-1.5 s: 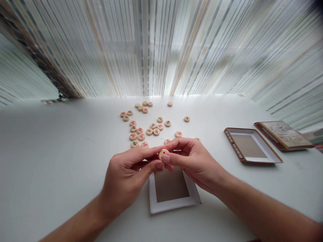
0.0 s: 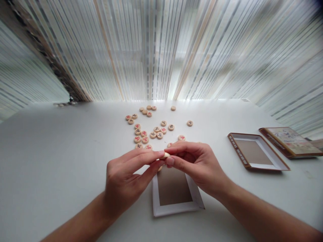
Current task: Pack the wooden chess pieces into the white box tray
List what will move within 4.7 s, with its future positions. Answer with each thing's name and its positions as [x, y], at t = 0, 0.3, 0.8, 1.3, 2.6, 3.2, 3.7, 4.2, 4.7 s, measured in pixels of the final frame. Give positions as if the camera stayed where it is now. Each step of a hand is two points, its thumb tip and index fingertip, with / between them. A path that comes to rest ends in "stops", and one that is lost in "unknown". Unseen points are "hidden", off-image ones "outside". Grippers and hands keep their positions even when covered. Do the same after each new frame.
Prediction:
wooden chess piece with red 士 character: [166, 155] [165, 156] [164, 152] [163, 156] [169, 159] [166, 154] [164, 158] [167, 157] [170, 166]
left hand: [160, 163]/[171, 155] [162, 165]/[165, 158] [161, 158]/[162, 148] [163, 160]/[163, 152] [164, 164]/[170, 153] [165, 159]/[164, 152] [162, 155]/[163, 145] [160, 149]/[157, 147] [155, 150]/[157, 150]
right hand: [164, 167]/[164, 153] [164, 165]/[165, 152] [165, 161]/[164, 148] [163, 161]/[155, 157] [166, 163]/[160, 163] [164, 160]/[154, 161] [161, 163]/[157, 156] [169, 165]/[168, 163] [172, 172]/[171, 170]

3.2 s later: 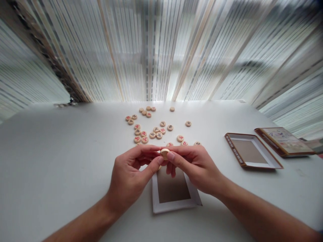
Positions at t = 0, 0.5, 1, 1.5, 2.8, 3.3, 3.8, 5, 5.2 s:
wooden chess piece with red 士 character: [165, 153] [163, 157] [166, 156] [169, 166] [163, 165] stops
left hand: [164, 158]/[163, 151] [161, 153]/[162, 144] [159, 148]/[156, 146] [154, 149]/[156, 149] [155, 151]/[157, 151] [149, 145]/[150, 146] [125, 128]/[127, 131] [132, 135]/[133, 137] [133, 134]/[134, 136]
right hand: [163, 157]/[154, 159] [161, 161]/[157, 154] [168, 163]/[167, 161] [171, 170]/[170, 169] [165, 166]/[167, 170] [167, 163]/[168, 167] [178, 144]/[195, 162] [197, 121]/[194, 129] [198, 120]/[194, 130]

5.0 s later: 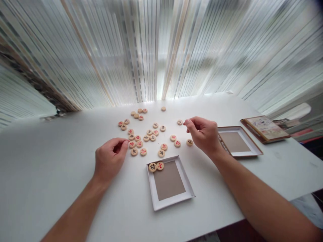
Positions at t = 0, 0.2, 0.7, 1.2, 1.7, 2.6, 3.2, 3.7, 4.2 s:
wooden chess piece with red 士 character: [136, 116] [136, 116] [136, 116] [136, 116] [136, 116] [137, 117] [138, 119] [142, 122] [142, 122]
wooden chess piece with black character: [164, 109] [164, 109] [164, 109] [164, 109] [164, 109] [160, 115] [159, 118] stops
left hand: [127, 142]/[128, 144] [127, 142]/[129, 142] [127, 141]/[130, 143] [127, 142]/[130, 143] [129, 131]/[132, 130] [137, 118]/[140, 120] [140, 119]/[140, 122] [140, 116]/[141, 117] [137, 117]/[140, 118]
right hand: [187, 122]/[185, 129] [187, 120]/[185, 129] [175, 133]/[178, 141] [177, 131]/[179, 140] [169, 114]/[167, 108] [161, 112]/[158, 114] [155, 111]/[153, 113] [153, 111]/[151, 113] [152, 112]/[151, 114]

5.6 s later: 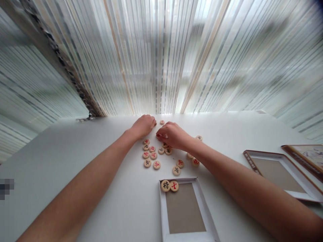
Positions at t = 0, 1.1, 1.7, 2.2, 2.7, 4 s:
wooden chess piece with red 士 character: [158, 135] [177, 167] [183, 188] [185, 188] [183, 185] [188, 191]
right hand: [160, 136]/[158, 140] [182, 180]/[177, 165] [184, 196]/[183, 187] [186, 195]/[185, 186] [188, 191]/[185, 173] [189, 194]/[192, 191]

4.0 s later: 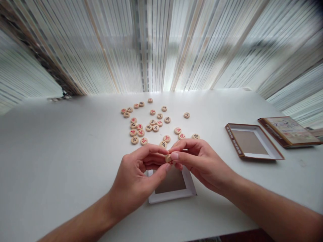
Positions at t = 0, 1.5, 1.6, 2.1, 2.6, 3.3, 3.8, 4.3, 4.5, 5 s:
wooden chess piece with red 士 character: [169, 159] [168, 158] [169, 158] [173, 157] [168, 151] [166, 150] [165, 150] [170, 154] [172, 158] [170, 156]
left hand: [174, 167]/[172, 157] [171, 167]/[172, 153] [171, 166]/[172, 152] [171, 168]/[176, 157] [165, 157]/[167, 150] [168, 158]/[166, 145] [167, 152]/[168, 144] [169, 163]/[171, 146] [171, 165]/[176, 152] [169, 162]/[172, 152]
right hand: [168, 159]/[172, 158] [170, 155]/[166, 158] [168, 164]/[165, 156] [167, 169]/[170, 162] [168, 158]/[165, 150] [167, 166]/[165, 144] [168, 162]/[166, 146] [166, 157]/[171, 160] [165, 169]/[171, 160] [169, 157]/[169, 160]

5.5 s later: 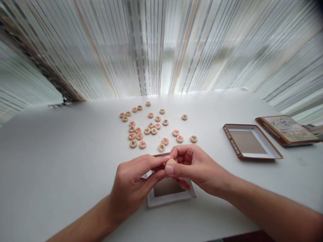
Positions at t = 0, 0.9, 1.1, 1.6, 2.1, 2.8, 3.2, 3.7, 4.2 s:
wooden chess piece with red 士 character: [171, 164] [169, 162] [166, 156] [164, 155] [168, 155] [159, 160] stops
left hand: [168, 170]/[177, 162] [166, 169]/[171, 156] [164, 162]/[167, 150] [166, 160]/[165, 150] [150, 144]/[154, 144] [146, 140]/[156, 146] [147, 140]/[157, 146] [142, 138]/[152, 143] [123, 125]/[126, 125]
right hand: [163, 178]/[173, 169] [167, 168]/[167, 166] [167, 165]/[161, 159] [167, 161]/[161, 151] [168, 159]/[167, 154] [161, 163]/[159, 161] [161, 163]/[159, 160] [169, 150]/[168, 150] [187, 121]/[185, 124]

